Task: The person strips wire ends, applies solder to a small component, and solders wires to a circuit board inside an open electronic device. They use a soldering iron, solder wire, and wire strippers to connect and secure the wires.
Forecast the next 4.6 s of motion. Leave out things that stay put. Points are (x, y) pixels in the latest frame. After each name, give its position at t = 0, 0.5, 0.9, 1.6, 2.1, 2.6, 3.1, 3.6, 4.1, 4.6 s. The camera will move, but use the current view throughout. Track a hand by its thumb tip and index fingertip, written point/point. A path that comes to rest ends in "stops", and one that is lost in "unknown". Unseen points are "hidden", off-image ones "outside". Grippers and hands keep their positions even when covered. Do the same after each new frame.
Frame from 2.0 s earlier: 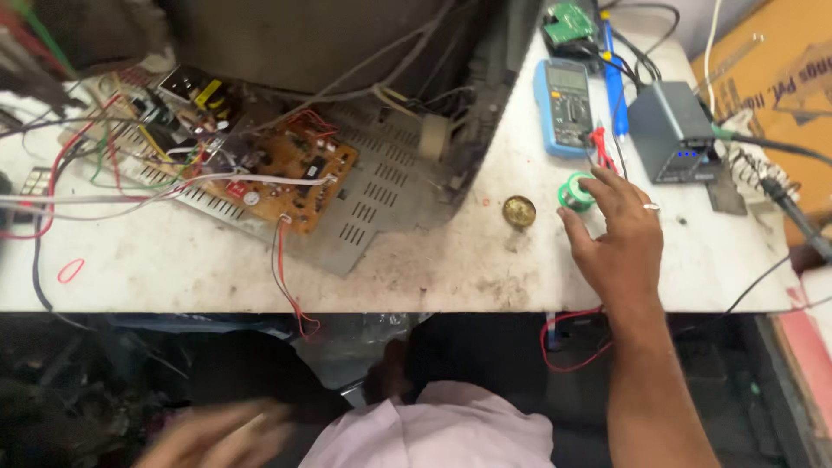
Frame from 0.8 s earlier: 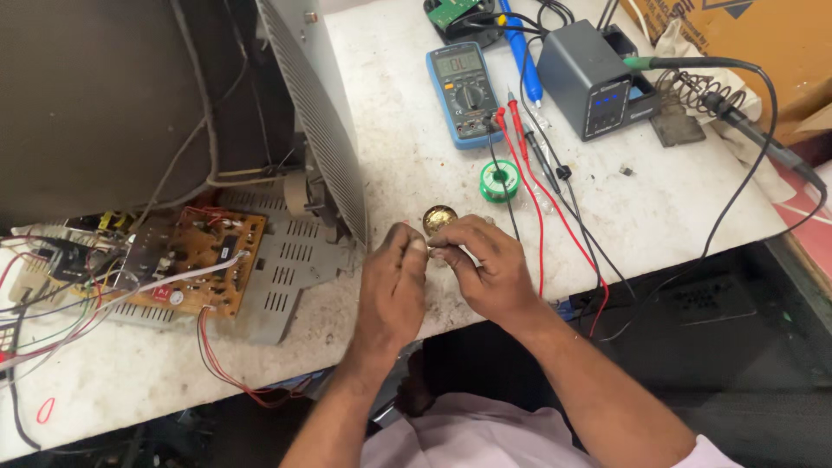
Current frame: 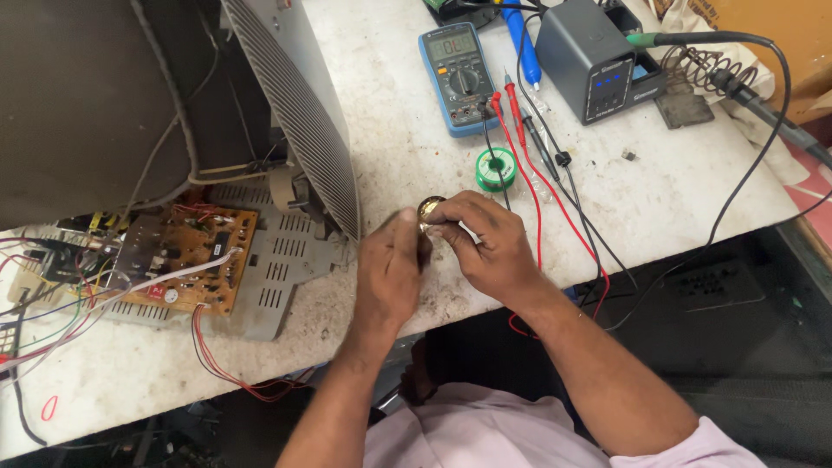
small metal socket connector: (426, 227) (382, 247) (274, 268) (286, 270) (323, 238) hidden hidden hidden (37, 150) outside
left hand: (412, 214)/(424, 244) (370, 238)/(387, 258) (286, 257)/(306, 276) (302, 276)/(308, 253) (322, 239)/(330, 227) (238, 307)/(246, 293) (209, 333)/(217, 320) (221, 333)/(230, 321) (116, 303)/(120, 293) outside
right hand: (440, 227)/(437, 215) (402, 246)/(394, 235) (314, 268)/(300, 258) (313, 267)/(311, 257) (331, 236)/(329, 228) (284, 227)/(273, 222) (275, 244)/(266, 240) (271, 227)/(249, 223) (107, 154)/(91, 132) (21, 82)/(10, 58)

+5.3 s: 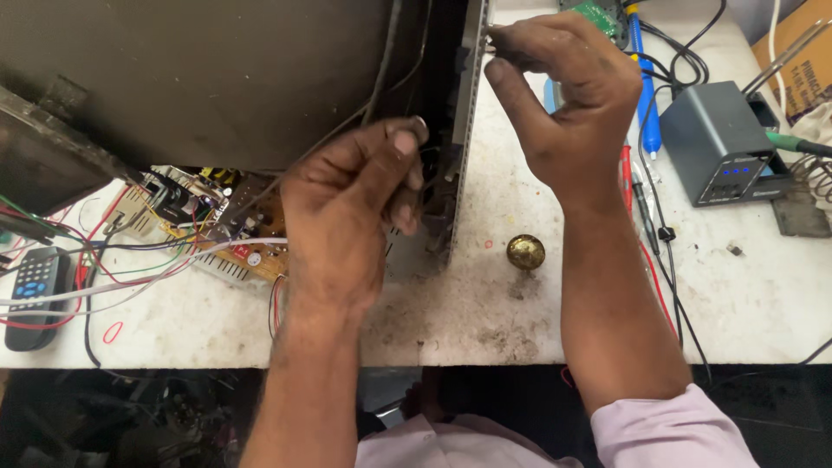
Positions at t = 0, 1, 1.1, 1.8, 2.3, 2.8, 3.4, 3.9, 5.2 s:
small metal socket connector: (490, 48) (444, 110) (444, 110) hidden hidden hidden hidden hidden (525, 79)
small silver ring nut: (419, 127) (442, 317) (431, 310) hidden hidden hidden hidden hidden hidden
left hand: (404, 139)/(419, 135) (420, 329)/(410, 318) (410, 331)/(400, 321) (359, 119)/(363, 126) (383, 107)/(380, 112) (387, 128)/(398, 111) (332, 187)/(316, 144) (328, 181)/(315, 135) (430, 145)/(425, 123)
right hand: (497, 64)/(505, 44) (471, 295)/(469, 297) (461, 297)/(459, 299) (419, 100)/(431, 88) (438, 90)/(445, 78) (428, 92)/(438, 75) (432, 77)/(446, 68) (433, 75)/(446, 63) (540, 88)/(546, 76)

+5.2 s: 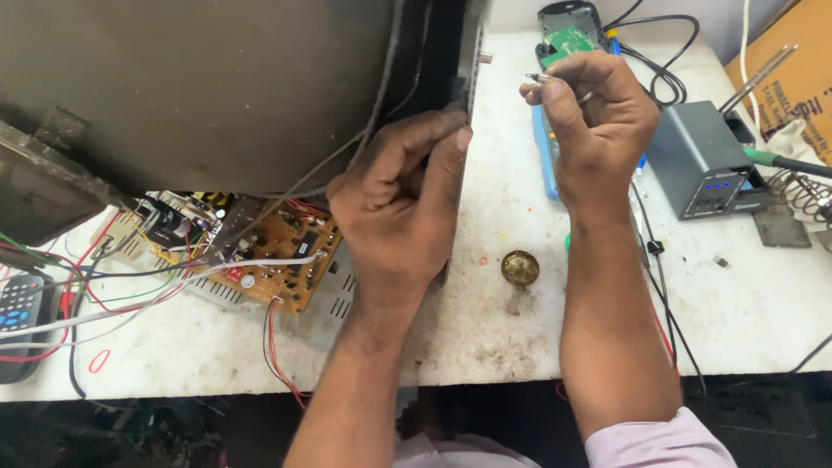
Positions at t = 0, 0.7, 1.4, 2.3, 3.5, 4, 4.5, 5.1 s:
small metal socket connector: (536, 78) (514, 191) stops
thin black wire: hidden hidden hidden (228, 370) (348, 412) (338, 395) (341, 391) (337, 398)
left hand: (459, 135)/(455, 115) (528, 261)/(530, 242) (471, 358)/(468, 342) (187, 428)/(197, 403) outside/(469, 455) (441, 443)/(440, 426) (456, 419)/(452, 401) (443, 447)/(443, 437)
right hand: (551, 85)/(557, 74) (529, 187)/(528, 177) (543, 284)/(552, 245) (386, 388)/(401, 371) (680, 428)/(664, 431) (697, 313)/(700, 315) (512, 415)/(520, 392) (530, 398)/(538, 397)

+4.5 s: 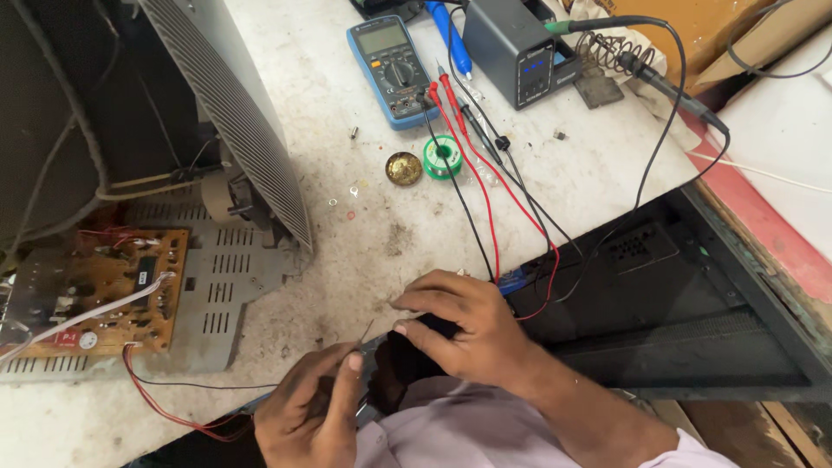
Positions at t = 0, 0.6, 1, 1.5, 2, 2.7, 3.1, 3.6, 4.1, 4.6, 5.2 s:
thin red and orange wire pair: (159, 407) (159, 407) (159, 407) (159, 407) (159, 407) (135, 394) (161, 413) (154, 426) outside outside (267, 420)
thin black wire: (234, 386) (225, 392) (224, 384) hidden hidden (99, 408) (114, 394) (123, 437) (101, 436) stops
left hand: (358, 356)/(351, 342) (347, 385)/(343, 376) (309, 408)/(303, 394) outside outside outside/(76, 454) (74, 447)/(96, 437) outside outside outside outside
right hand: (402, 327)/(399, 303) (407, 304)/(413, 299) (510, 171)/(523, 159) (293, 437)/(270, 417) outside (94, 424)/(111, 394) (79, 411)/(94, 384) (76, 457)/(31, 462) outside outside outside

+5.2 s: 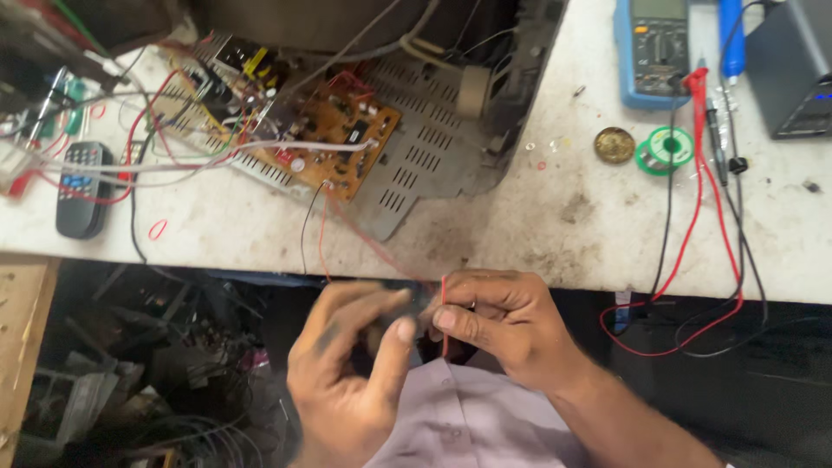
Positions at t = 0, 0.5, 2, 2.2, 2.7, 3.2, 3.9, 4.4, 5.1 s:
thin red and orange wire pair: (422, 286) (369, 276) (390, 280) (393, 284) (398, 274) (406, 266) (390, 267) (397, 265) (399, 266)
left hand: (409, 325)/(399, 296) (429, 332)/(430, 328) (406, 363)/(404, 331) (409, 375)/(413, 346) (402, 389)/(405, 360) (406, 386)/(392, 371) (398, 399)/(399, 374) (415, 385)/(409, 366) (416, 372)/(406, 360)
right hand: (445, 322)/(433, 327) (447, 344)/(432, 350) (444, 359)/(440, 357) (441, 368)/(437, 366) (435, 379)/(431, 368) (420, 389)/(428, 368) (429, 393)/(432, 366) (433, 377)/(440, 351) (429, 381)/(432, 355)

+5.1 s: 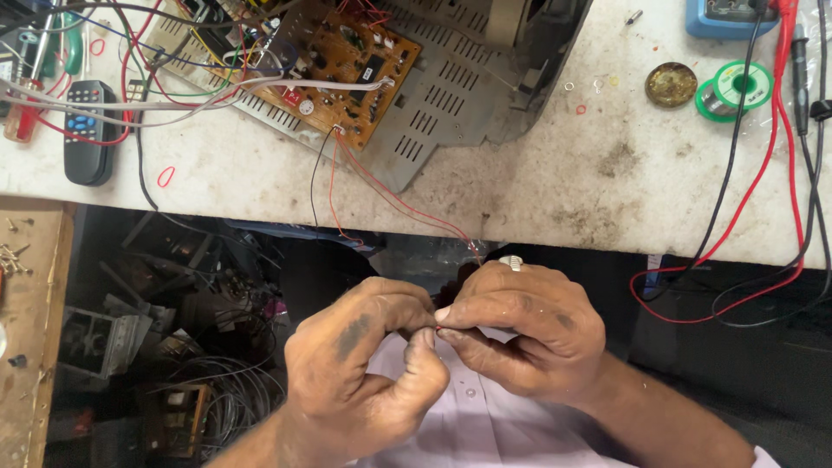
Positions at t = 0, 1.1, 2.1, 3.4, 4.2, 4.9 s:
left hand: (432, 328)/(422, 316) (413, 356)/(429, 312) (433, 328)/(424, 320) (420, 392)/(430, 343) (413, 375)/(427, 333) (418, 352)/(416, 323)
right hand: (446, 337)/(449, 311) (464, 344)/(464, 329) (451, 349)/(452, 324) (463, 357)/(463, 342) (452, 358)/(456, 332) (449, 353)/(465, 327)

